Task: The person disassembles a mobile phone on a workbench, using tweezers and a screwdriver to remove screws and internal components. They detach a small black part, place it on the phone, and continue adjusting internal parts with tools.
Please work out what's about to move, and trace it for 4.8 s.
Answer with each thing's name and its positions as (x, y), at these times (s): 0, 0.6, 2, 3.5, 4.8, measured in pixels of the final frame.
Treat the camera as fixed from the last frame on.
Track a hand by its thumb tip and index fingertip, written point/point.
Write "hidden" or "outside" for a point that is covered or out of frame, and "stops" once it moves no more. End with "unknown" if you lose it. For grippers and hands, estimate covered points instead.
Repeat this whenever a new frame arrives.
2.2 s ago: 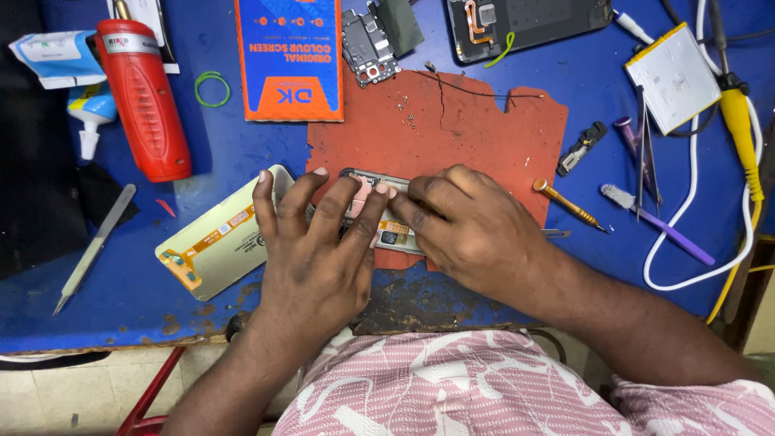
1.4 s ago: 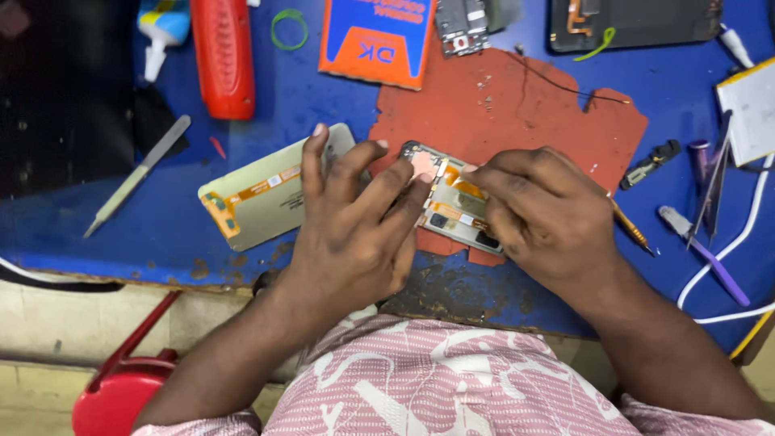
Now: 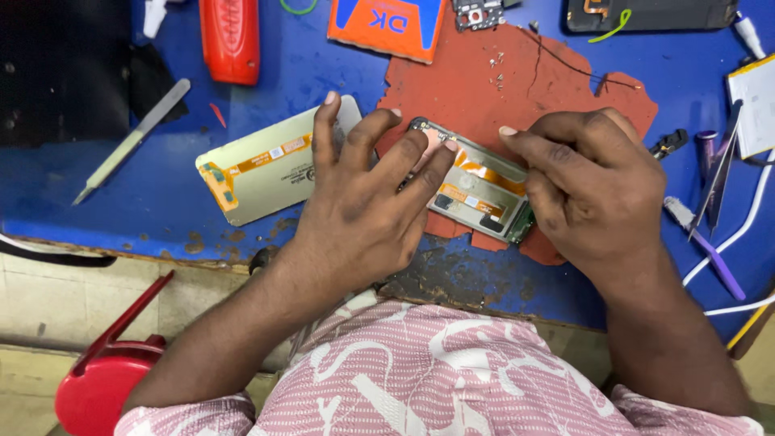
long dark steel tweezers: (721, 167) (721, 167) (721, 167) (721, 167) (715, 144)
left hand: (422, 200)/(442, 151) (455, 222)/(480, 174) (458, 223)/(442, 159) (457, 221)/(443, 154) (500, 233)/(531, 193)
right hand: (538, 161)/(512, 130) (533, 214)/(498, 175) (514, 198)/(485, 169) (654, 195)/(640, 170) (707, 177)/(750, 142)

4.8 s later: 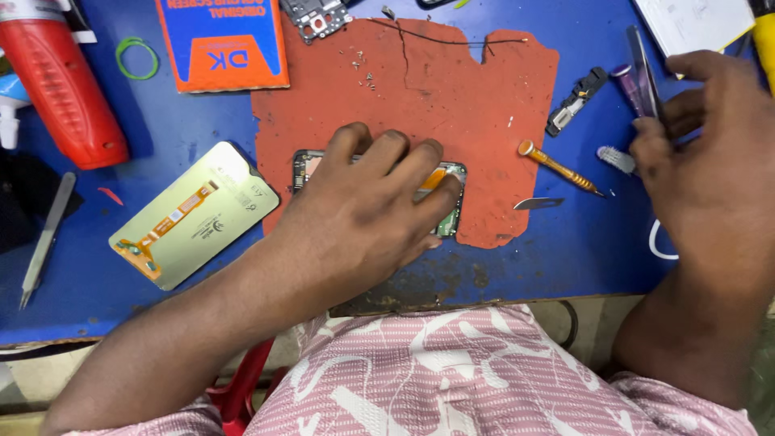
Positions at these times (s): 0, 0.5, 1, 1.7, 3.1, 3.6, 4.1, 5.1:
opened phone chassis with orange flex cables: (379, 194) (394, 201) stops
long dark steel tweezers: (647, 82) (530, 52) (501, 132) (491, 194) (462, 222) (454, 190) (394, 209) (301, 202)
thin black antenna cable: (448, 42) (448, 42) (453, 72) (459, 114) (453, 130) (478, 124) (433, 162) (393, 172)
left hand: (429, 234)/(442, 189) (373, 84)/(373, 63) (360, 87)/(361, 38) (394, 115)/(382, 122) (412, 151)/(402, 139) (345, 237)/(328, 126) (380, 254)/(341, 159) (380, 235)/(354, 202)
right hand: (649, 119)/(680, 71) (547, 45)/(542, 32) (532, 88)/(534, 81) (518, 126)/(523, 103) (473, 133)/(480, 126) (478, 127)/(485, 127) (440, 158)/(446, 151) (392, 173)/(397, 163)

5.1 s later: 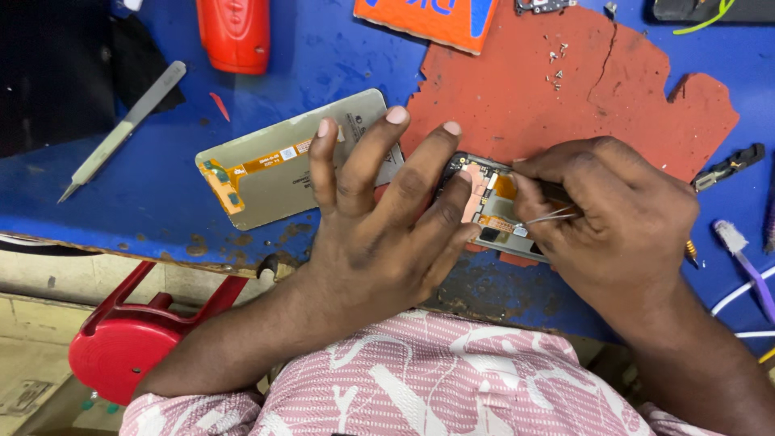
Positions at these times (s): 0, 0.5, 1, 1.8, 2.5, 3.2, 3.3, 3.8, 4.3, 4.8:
long dark steel tweezers: (562, 214) (559, 215) (555, 215) (530, 215) (532, 228) (523, 226) (520, 224) (527, 218) (753, 208) (609, 211)
thin black antenna cable: (515, 172) (512, 172) (510, 169) (519, 165) (508, 168) hidden hidden hidden (538, 173) (538, 173)
left hand: (473, 233)/(455, 190) (475, 228)/(454, 188) (474, 224)/(458, 186) (467, 208)/(456, 175) (463, 210)/(452, 172) (460, 214)/(461, 174) (458, 207)/(459, 167) (471, 211)/(463, 168) (468, 217)/(461, 169) (467, 217)/(460, 185)
right hand: (519, 174)/(537, 168) (511, 174)/(530, 167) (506, 177)/(525, 166) (515, 184)/(528, 168) (518, 186)/(521, 169) (516, 190)/(511, 167) (515, 192)/(508, 167) (516, 189)/(517, 164) outside/(628, 162) (551, 190)/(562, 176)

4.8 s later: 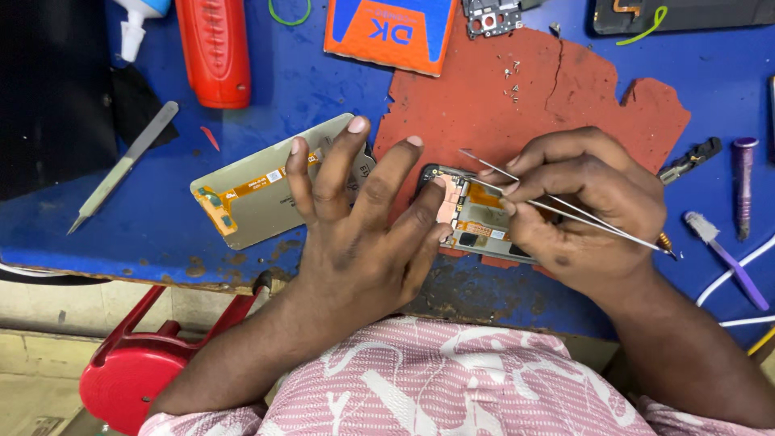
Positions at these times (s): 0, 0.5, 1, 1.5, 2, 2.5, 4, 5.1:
opened phone chassis with orange flex cables: (487, 217) (487, 217) (487, 217) (487, 217) (483, 212) (477, 202) (484, 199) (484, 199)
long dark steel tweezers: (567, 212) (560, 213) (571, 201) (651, 203) (706, 222) (692, 264) (672, 193) (665, 207)
left hand: (440, 226)/(432, 196) (440, 226)/(427, 197) (439, 226)/(428, 194) (458, 240)/(449, 184) (462, 252)/(453, 180) (495, 251)/(492, 174) (493, 235)/(523, 190) (487, 243)/(519, 191)
right hand: (513, 195)/(521, 182) (499, 202)/(515, 190) (524, 199)/(532, 187) (598, 189)/(626, 180) (688, 224)/(690, 215) (670, 256)/(680, 258) (622, 190)/(651, 182) (607, 199)/(653, 196)

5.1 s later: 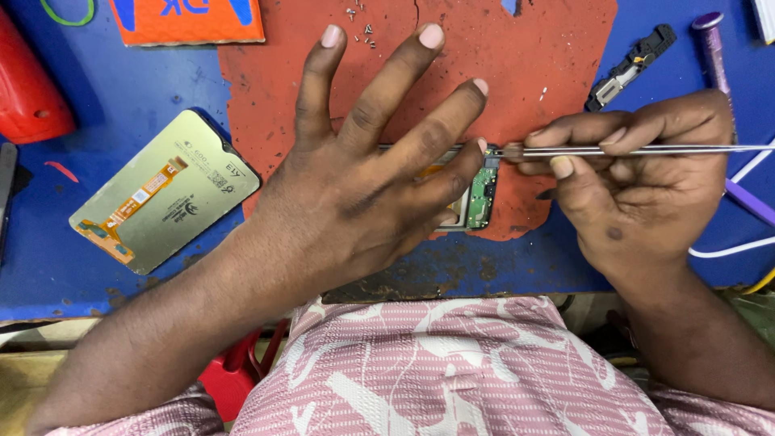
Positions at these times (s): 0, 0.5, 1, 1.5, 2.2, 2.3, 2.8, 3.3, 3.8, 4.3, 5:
long dark steel tweezers: (636, 149) (638, 151) (635, 149) (636, 145) (651, 165) (647, 171) (644, 179) (636, 167) (617, 160) (634, 152) (639, 153)
left hand: (435, 224)/(454, 161) (434, 222)/(455, 161) (448, 217)/(457, 173) (448, 203)/(457, 162) (449, 199)/(466, 163) (451, 197)/(466, 161) (450, 200)/(468, 161) (455, 196)/(467, 155) (454, 215)/(475, 158) (445, 228)/(459, 162) (452, 229)/(451, 170)
right hand: (565, 150)/(619, 137) (567, 148)/(612, 133) (562, 149)/(611, 133) (560, 148)/(607, 127) (551, 152)/(609, 140) (548, 156)/(608, 142) (542, 159)/(604, 148) (539, 159)/(595, 147) (539, 159)/(586, 148) (544, 149)/(596, 138) (548, 146)/(605, 136)

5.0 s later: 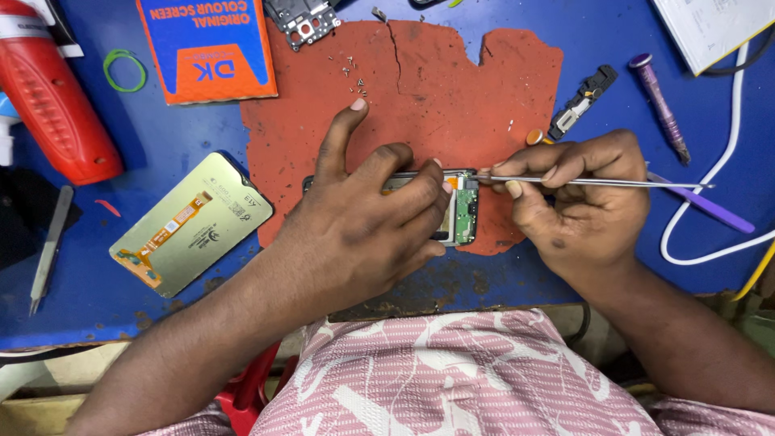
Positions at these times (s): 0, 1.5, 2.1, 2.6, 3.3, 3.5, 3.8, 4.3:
long dark steel tweezers: (591, 182) (733, 166) (657, 134) (614, 116) (654, 158) (585, 297) (569, 308) (605, 183)
small black speaker module: (581, 103) (581, 103) (581, 103) (565, 117) (602, 148) (546, 245) (502, 252) (517, 263)
left hand: (438, 255)/(434, 204) (434, 254)/(433, 198) (444, 256)/(451, 184) (416, 218)/(430, 158) (392, 190)/(396, 154) (469, 248)/(483, 205) (490, 253)/(508, 230) (488, 259)/(512, 233)
right hand: (516, 179)/(560, 169) (708, 177)/(718, 172) (644, 125)/(650, 135) (610, 120)/(606, 105) (600, 149)/(636, 137) (569, 220)/(593, 238) (557, 239)/(557, 228) (567, 248)/(618, 201)

